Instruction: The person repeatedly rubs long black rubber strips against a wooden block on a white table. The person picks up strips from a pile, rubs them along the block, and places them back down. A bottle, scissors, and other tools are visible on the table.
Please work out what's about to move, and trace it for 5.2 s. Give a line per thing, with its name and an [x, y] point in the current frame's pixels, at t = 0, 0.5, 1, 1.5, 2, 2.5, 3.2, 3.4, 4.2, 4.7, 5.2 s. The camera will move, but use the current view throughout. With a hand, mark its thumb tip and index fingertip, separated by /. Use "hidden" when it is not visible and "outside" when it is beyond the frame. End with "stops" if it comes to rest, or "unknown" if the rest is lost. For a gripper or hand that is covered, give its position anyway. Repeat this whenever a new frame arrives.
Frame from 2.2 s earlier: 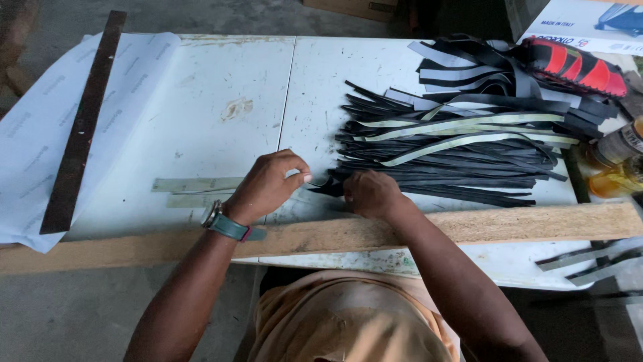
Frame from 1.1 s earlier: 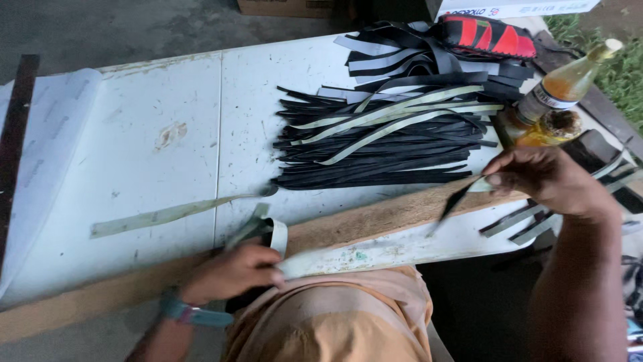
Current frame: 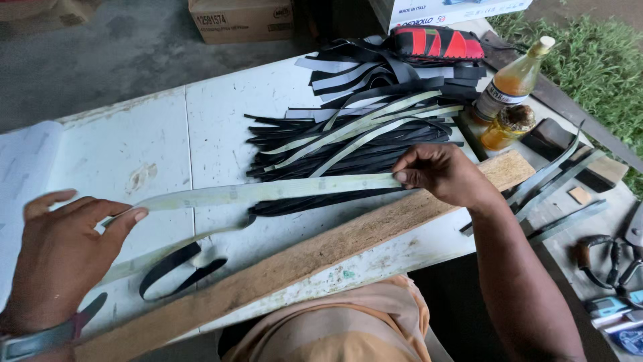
long rubber strip, pale green on one side and black on the other: [269, 190] [335, 236] [328, 239] [317, 246] [318, 246] [315, 246] [332, 236] [334, 237] [360, 225] [358, 234] [354, 235]
left hand: [140, 216]/[125, 222] [236, 274]/[236, 271] [413, 206]/[413, 199] [425, 196]/[437, 192] [425, 202]/[422, 204] [412, 208]/[413, 208] [395, 217]/[399, 214] [388, 223]/[390, 223] [362, 235]/[367, 231] [347, 241]/[356, 233] [334, 244]/[343, 234]
right hand: [401, 176]/[398, 172] [448, 190]/[444, 184] [451, 188]/[447, 181] [454, 193]/[448, 187] [479, 195]/[463, 176] [456, 224]/[440, 193] [438, 233]/[417, 200] [434, 238]/[411, 205] [412, 248]/[385, 217] [424, 239]/[397, 210] [390, 249]/[361, 220]

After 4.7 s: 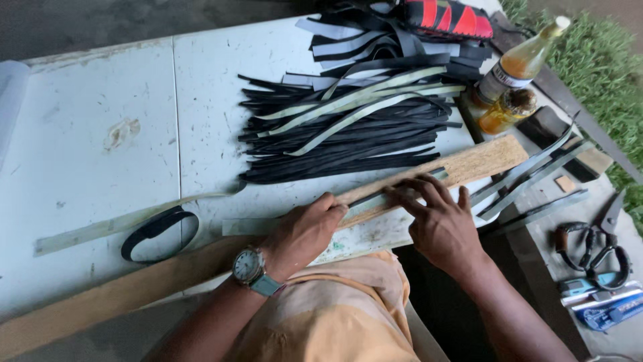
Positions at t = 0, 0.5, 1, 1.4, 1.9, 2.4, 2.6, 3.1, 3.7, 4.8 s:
long rubber strip, pale green on one side and black on the other: [347, 210] [342, 211] [331, 219] [308, 235] [347, 217] [385, 206] [382, 209] [374, 207] [362, 210] [372, 207]
left hand: [334, 217]/[345, 210] [321, 219]/[331, 210] [307, 224]/[313, 212] [250, 253]/[251, 246] [336, 217]/[333, 211] [378, 207]/[386, 199] [368, 213]/[370, 212] [366, 209]/[365, 211] [342, 217]/[350, 212] [311, 233]/[320, 221]
right hand: [413, 219]/[388, 188] [379, 227]/[350, 196] [406, 208]/[393, 188] [415, 207]/[405, 194] [482, 186]/[469, 159] [425, 227]/[405, 192] [422, 229]/[400, 192] [406, 232]/[389, 197] [393, 236]/[371, 202] [362, 244]/[339, 214]

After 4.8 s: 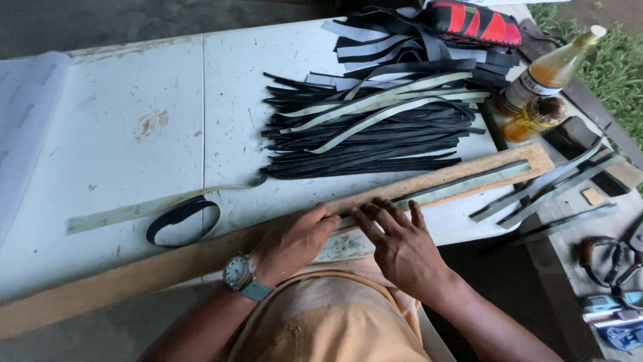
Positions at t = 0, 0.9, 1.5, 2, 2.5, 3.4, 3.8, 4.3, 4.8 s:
long rubber strip, pale green on one side and black on the other: [392, 206] [402, 202] [399, 200] [391, 204] [397, 201] [388, 203] [393, 200] [402, 195] [401, 201]
left hand: [331, 227]/[340, 216] [309, 237]/[318, 225] [308, 248]/[317, 217] [298, 253]/[315, 220] [317, 240]/[312, 217] [314, 238]/[314, 231] [335, 231]/[344, 214] [367, 231]/[375, 201] [351, 231]/[362, 202]
right hand: [380, 242]/[359, 211] [358, 247]/[331, 219] [354, 243]/[330, 213] [434, 231]/[409, 191] [438, 227]/[423, 184] [430, 223]/[412, 187] [409, 232]/[388, 195] [405, 237]/[387, 196] [403, 230]/[386, 198]

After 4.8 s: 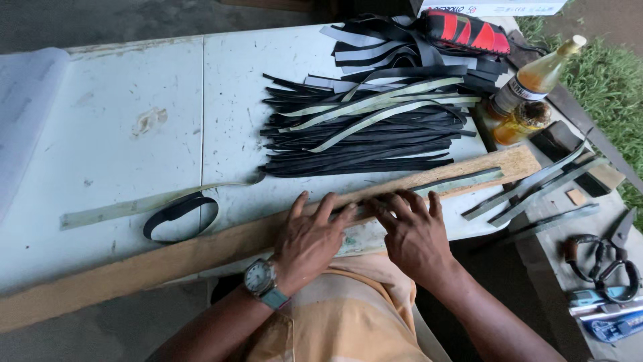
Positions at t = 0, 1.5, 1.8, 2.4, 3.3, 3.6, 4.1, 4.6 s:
long rubber strip, pale green on one side and black on the other: [387, 200] [383, 208] [391, 207] [362, 122] [387, 100] stops
long rubber strip, pale green on one side and black on the other: [159, 201] [159, 201] [159, 201] [159, 201] [240, 209] [328, 200] [359, 193] [337, 188]
left hand: [340, 232]/[350, 203] [275, 254]/[270, 236] [290, 255]/[290, 246] [254, 157]/[244, 138] [293, 215]/[286, 202] [327, 212]/[308, 175] [245, 235]/[250, 233] [288, 222]/[282, 203]
right hand: [390, 230]/[373, 199] [496, 188]/[492, 172] [491, 188]/[491, 182] [469, 119]/[462, 106] [296, 215]/[304, 190] [327, 206]/[318, 181] [492, 167]/[494, 164] [473, 182]/[474, 179]

